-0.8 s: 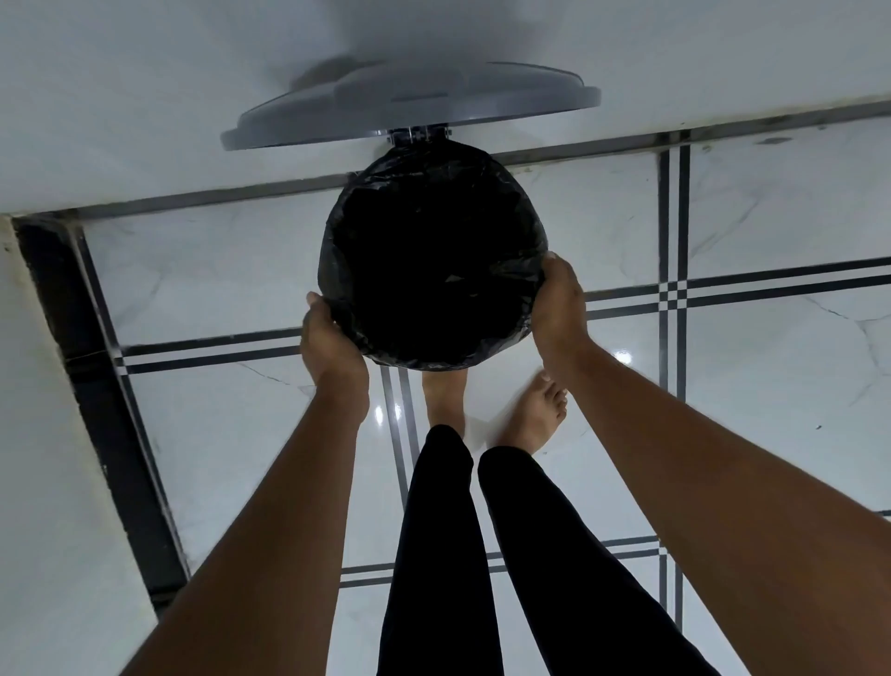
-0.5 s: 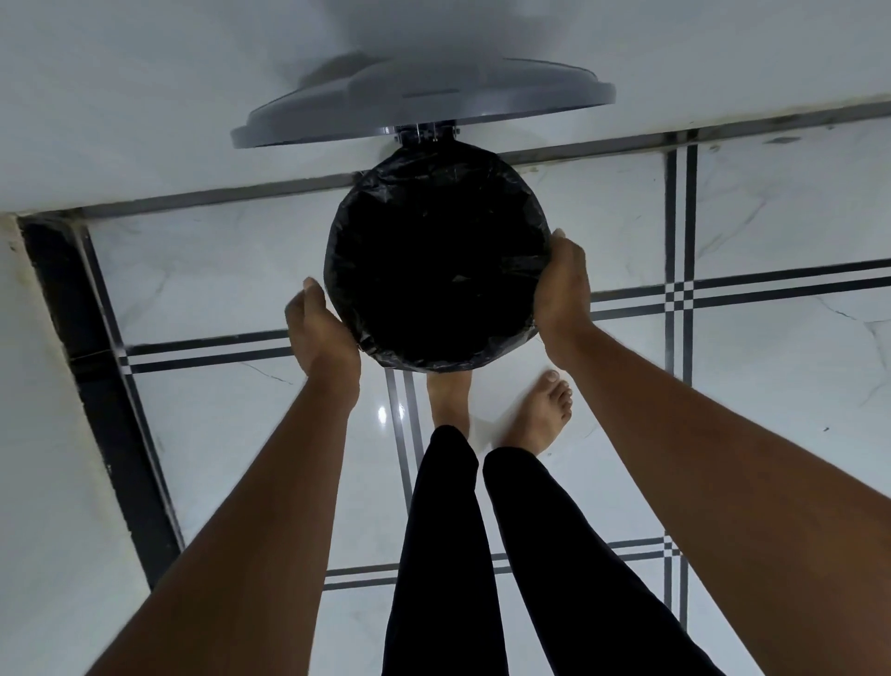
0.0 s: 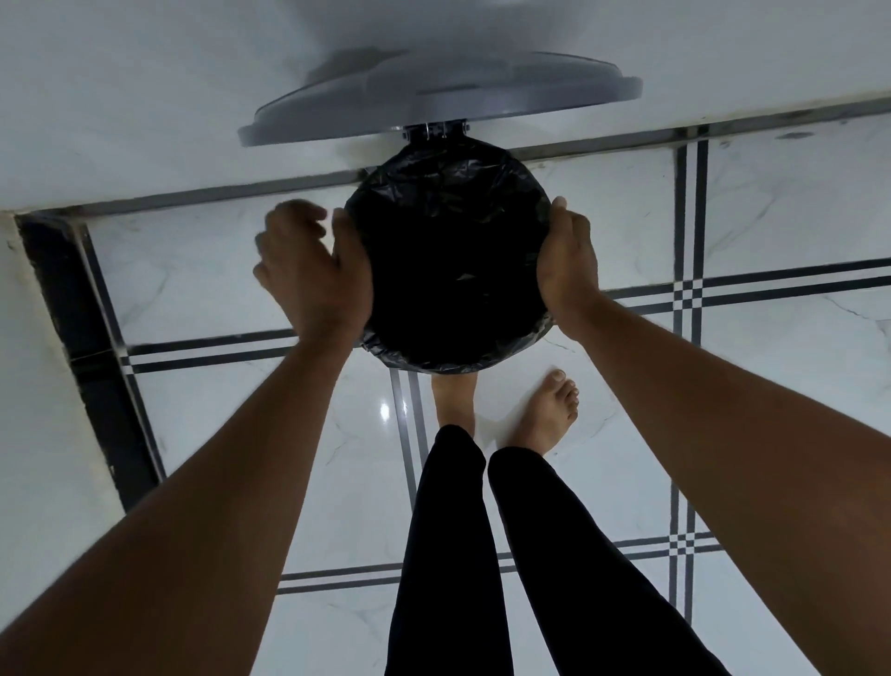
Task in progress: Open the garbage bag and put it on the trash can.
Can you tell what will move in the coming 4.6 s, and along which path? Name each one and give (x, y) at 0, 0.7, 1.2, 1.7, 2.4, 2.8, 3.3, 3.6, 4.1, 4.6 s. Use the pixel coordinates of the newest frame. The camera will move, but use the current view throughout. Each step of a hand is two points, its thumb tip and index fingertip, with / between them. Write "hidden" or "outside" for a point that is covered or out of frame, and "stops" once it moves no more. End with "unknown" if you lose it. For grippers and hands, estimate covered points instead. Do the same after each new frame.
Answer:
black garbage bag: (448, 255) (439, 251) (437, 244) (447, 258) (445, 260) (445, 258) (444, 258) (451, 257) (452, 260) (484, 268)
right hand: (565, 202)/(555, 210) (557, 211)/(536, 222) (553, 198)/(539, 226) (511, 144)/(505, 168) (567, 244)/(560, 257) (572, 223)/(555, 233) (579, 251)/(553, 255) (578, 286)/(563, 304) (574, 296)/(548, 301) (644, 209)/(631, 214)

